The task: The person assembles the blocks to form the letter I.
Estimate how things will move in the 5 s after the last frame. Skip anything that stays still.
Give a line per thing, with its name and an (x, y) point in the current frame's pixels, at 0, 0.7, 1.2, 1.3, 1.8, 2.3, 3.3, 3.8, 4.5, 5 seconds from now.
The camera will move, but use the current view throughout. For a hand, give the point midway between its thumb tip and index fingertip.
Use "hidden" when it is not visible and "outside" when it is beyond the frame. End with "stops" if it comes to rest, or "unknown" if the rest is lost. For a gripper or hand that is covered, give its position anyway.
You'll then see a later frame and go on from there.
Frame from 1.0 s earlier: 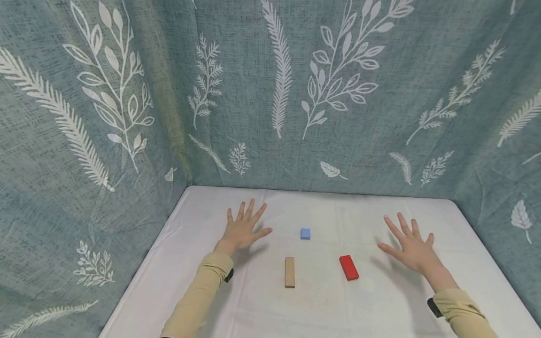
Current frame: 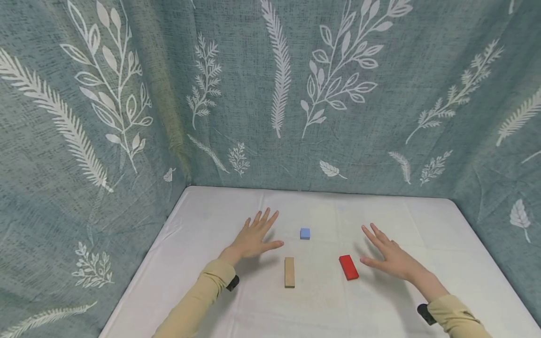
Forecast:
red rectangular block: (348, 268) (348, 268) (348, 268) (348, 268) (348, 267) (349, 267) (349, 268) (348, 265) (344, 255) (338, 258)
left hand: (269, 224) (279, 238) (280, 255) (280, 258) (280, 268) stops
right hand: (348, 240) (337, 253) (334, 261) (334, 262) (335, 263) (335, 264) (337, 265) (336, 263) (333, 252) (327, 256)

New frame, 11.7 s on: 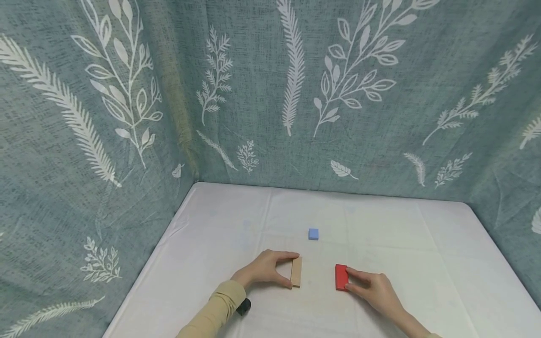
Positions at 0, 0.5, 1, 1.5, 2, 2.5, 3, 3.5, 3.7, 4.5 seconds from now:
natural wood rectangular block: hidden (297, 271) (297, 265) (309, 250) (316, 239) (327, 231) (337, 234) (341, 240) (341, 243) (340, 250)

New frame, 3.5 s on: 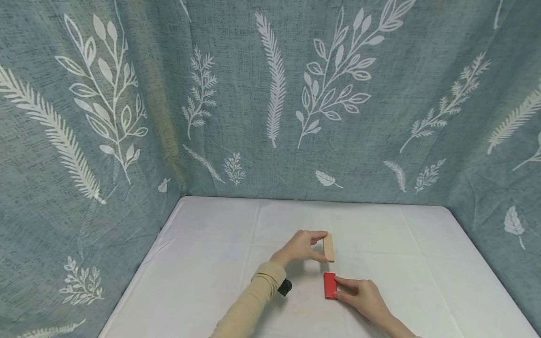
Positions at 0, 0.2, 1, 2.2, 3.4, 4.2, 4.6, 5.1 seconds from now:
natural wood rectangular block: (329, 247) (329, 250) (328, 257) (328, 261) stops
left hand: (316, 244) (317, 246) (316, 254) (316, 258) stops

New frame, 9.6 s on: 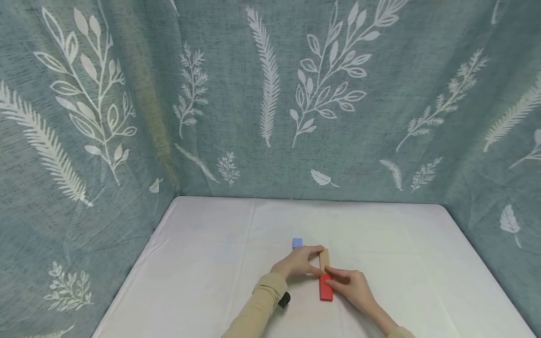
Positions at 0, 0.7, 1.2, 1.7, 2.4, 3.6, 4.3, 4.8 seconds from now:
small blue square block: (297, 243) (297, 243) (297, 243) (297, 243) (297, 243) (297, 245) (297, 243) (304, 229)
left hand: (313, 258) (310, 258) (307, 249) (291, 235) (285, 240) (283, 241) (283, 240) (290, 227)

